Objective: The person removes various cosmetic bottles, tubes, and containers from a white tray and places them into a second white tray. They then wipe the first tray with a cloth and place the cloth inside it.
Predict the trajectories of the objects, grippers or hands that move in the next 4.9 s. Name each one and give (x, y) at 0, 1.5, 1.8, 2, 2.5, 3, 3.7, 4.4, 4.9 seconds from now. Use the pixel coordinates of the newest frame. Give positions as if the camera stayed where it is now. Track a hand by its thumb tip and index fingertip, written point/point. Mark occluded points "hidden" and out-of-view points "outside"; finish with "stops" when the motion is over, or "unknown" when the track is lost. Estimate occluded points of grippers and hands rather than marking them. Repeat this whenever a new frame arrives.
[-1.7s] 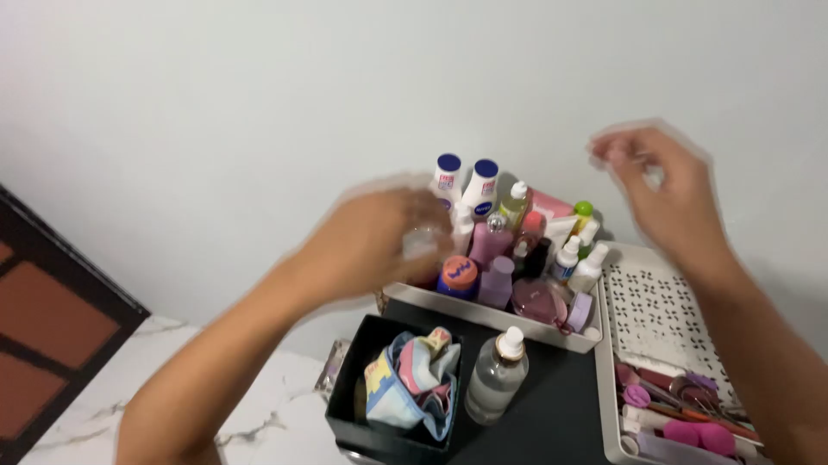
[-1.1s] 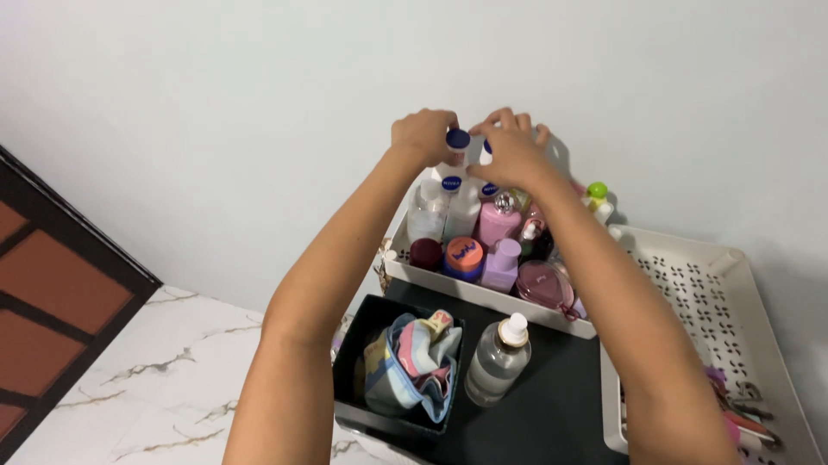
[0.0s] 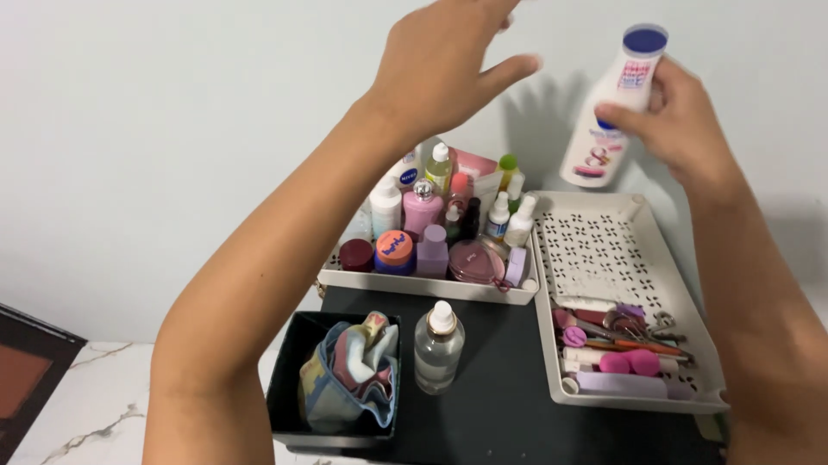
white Nivea lotion bottle: (613, 110) (583, 189) stops
white Nivea lotion bottle: (406, 171) (540, 112) (680, 160) (632, 186) (617, 188) stops
pink tube: (474, 167) (474, 167) (474, 167) (474, 167) (474, 167) (474, 167) (467, 147) (663, 220) (646, 198)
right hand: (594, 117)/(608, 83) (511, 109)/(569, 27) (649, 166)/(667, 143) (618, 186)/(635, 165) (601, 187)/(623, 167) (570, 136)/(596, 114) (496, 108)/(490, 123) (701, 189)/(688, 193) (687, 191)/(685, 182)

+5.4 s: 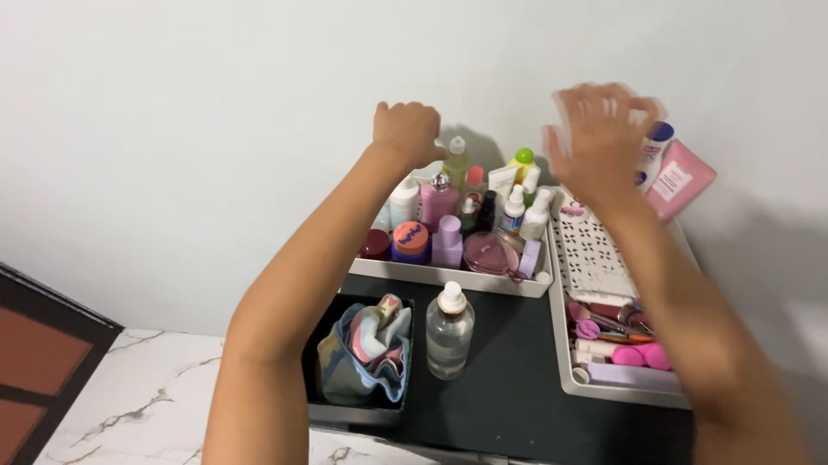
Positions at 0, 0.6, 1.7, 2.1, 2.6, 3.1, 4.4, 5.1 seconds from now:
yellow-green bottle with white cap: (454, 163) (446, 161) (582, 195) (570, 191) stops
clear plastic bottle: (360, 197) (360, 197) (360, 197) (360, 197) (360, 197) (332, 165) (600, 215) (592, 217)
left hand: (447, 156)/(433, 142) (444, 161)/(436, 149) (569, 109)/(563, 89) (491, 99)/(483, 89) (358, 215)/(344, 159) (344, 186)/(329, 141) (586, 163)/(591, 139) (379, 205)/(391, 165)
right hand: (553, 125)/(560, 100) (452, 169)/(453, 154) (583, 185)/(604, 175) (564, 181)/(603, 157) (375, 189)/(372, 137) (335, 184)/(334, 136) (590, 212)/(622, 188) (419, 204)/(415, 167)

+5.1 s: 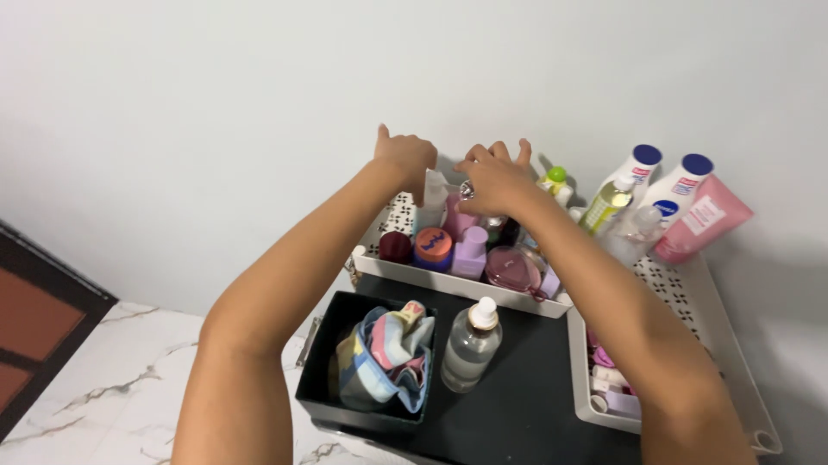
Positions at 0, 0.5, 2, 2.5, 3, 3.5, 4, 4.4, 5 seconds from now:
white and light blue bottle: (432, 200) (431, 145) (688, 236) (679, 236) stops
pink bottle with silver pump: (461, 211) (461, 211) (461, 211) (461, 211) (463, 207) (628, 121) (735, 260) (709, 264) (712, 266)
left hand: (419, 202)/(433, 163) (433, 168)/(434, 119) (576, 163)/(572, 128) (454, 222)/(472, 176) (457, 205)/(457, 182) (625, 141)/(629, 77) (670, 155)/(666, 129) (633, 142)/(628, 123) (511, 152)/(516, 98)
right hand: (460, 205)/(458, 168) (429, 173)/(446, 129) (673, 234)/(745, 205) (487, 188)/(483, 173) (468, 205)/(476, 189) (611, 140)/(656, 93) (737, 269)/(766, 252) (708, 266)/(742, 256) (700, 207)/(737, 179)

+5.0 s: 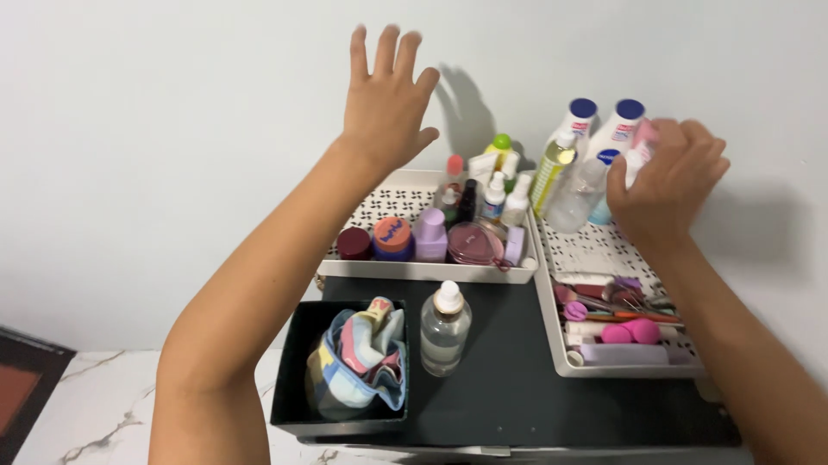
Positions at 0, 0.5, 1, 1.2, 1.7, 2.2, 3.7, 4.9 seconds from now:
clear bottle with coral cap: (452, 180) (436, 179) (482, 124) (615, 165) (559, 213) (552, 217) stops
yellow bottle with green cap: (499, 151) (499, 151) (499, 151) (499, 151) (499, 151) (499, 151) (626, 226) (627, 216)
bright green spray bottle: (510, 172) (510, 172) (510, 172) (510, 172) (510, 172) (510, 172) hidden (516, 140)
left hand: (440, 133)/(434, 77) (416, 194)/(410, 161) (496, 135)/(486, 111) (584, 172)/(572, 127) (528, 160)/(520, 144) (457, 149)/(455, 134) (620, 231)/(610, 211) (516, 145)/(517, 108)
right hand: (626, 160)/(653, 128) (441, 173)/(438, 172) (477, 120)/(482, 81) (605, 153)/(622, 136) (557, 203)/(563, 188) (536, 155)/(537, 143) (638, 202)/(634, 187) (526, 114)/(534, 112)

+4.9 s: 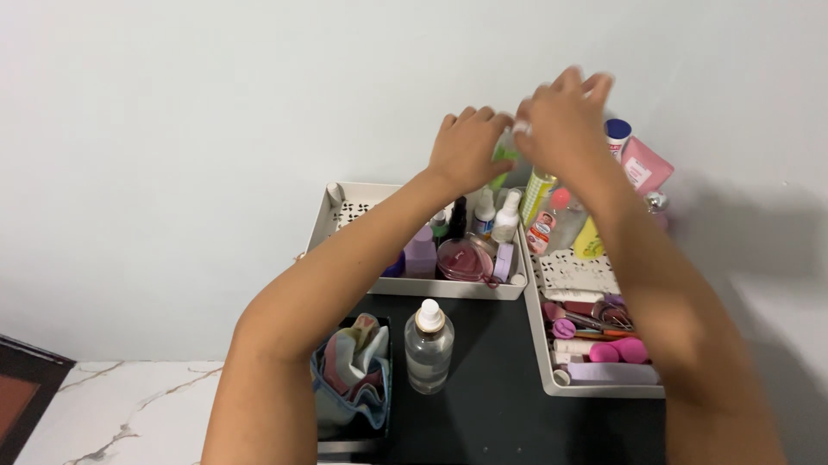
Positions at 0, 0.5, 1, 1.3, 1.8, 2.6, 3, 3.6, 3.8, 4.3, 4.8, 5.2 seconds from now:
bright green spray bottle: (506, 158) (614, 235) (582, 240) (580, 260) stops
white tube: (475, 186) (475, 186) (473, 184) (471, 183) (491, 129) (648, 238) (644, 257) stops
dark purple spray bottle: (458, 217) (458, 217) (458, 217) (458, 217) (458, 217) (458, 217) (458, 217) (458, 182) (552, 172) (547, 249) stops
left hand: (510, 162)/(511, 125) (613, 220)/(587, 208) (554, 170)/(557, 158) (469, 184)/(457, 159) (484, 123)/(473, 124) (580, 214)/(599, 205) (471, 181)/(475, 168) (465, 181)/(460, 163) (568, 172)/(553, 147) (540, 247)/(548, 234) (458, 151)/(456, 124) (430, 206)/(420, 201)
right hand: (519, 131)/(527, 129) (630, 197)/(632, 200) (589, 219)/(598, 202) (554, 169)/(554, 161) (484, 133)/(486, 124) (663, 223)/(664, 221) (525, 190)/(526, 169) (464, 173)/(474, 162) (556, 155)/(571, 133) (551, 249)/(557, 233) (520, 195)/(523, 183) (444, 218)/(445, 214)

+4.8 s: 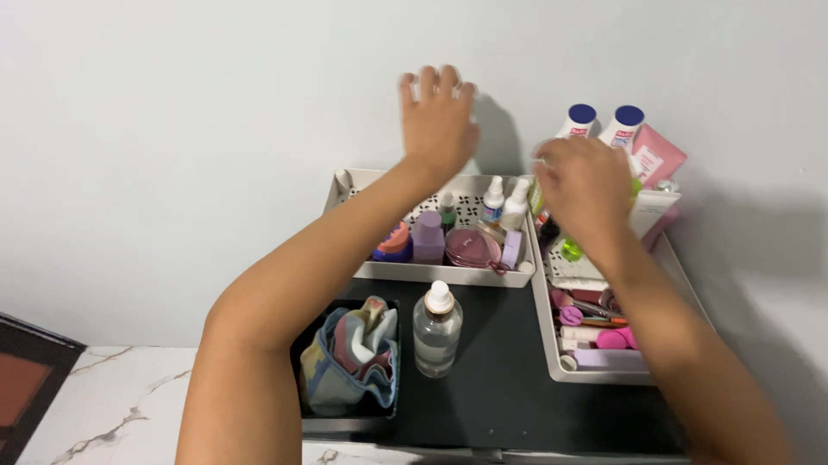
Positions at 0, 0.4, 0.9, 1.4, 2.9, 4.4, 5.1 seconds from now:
small pale green bottle: (446, 212) (446, 208) (542, 169) (620, 243) (613, 241) (613, 241) hidden
white spray bottle with blue label: (492, 203) (492, 203) (492, 203) hidden (666, 222) (671, 239) (671, 239)
plain white spray bottle: (515, 207) (515, 207) (515, 207) hidden hidden (589, 168) (571, 246)
left hand: (471, 134)/(470, 108) (442, 190)/(432, 185) (551, 159)/(556, 151) (591, 215)/(595, 207) (616, 186)/(579, 165) (599, 173)/(581, 156) (526, 223)/(530, 197)
right hand: (532, 176)/(535, 165) (455, 201)/(457, 197) (560, 161)/(565, 146) (633, 224)/(638, 213) (645, 231)/(684, 219) (590, 159)/(604, 142) (578, 241)/(587, 214)

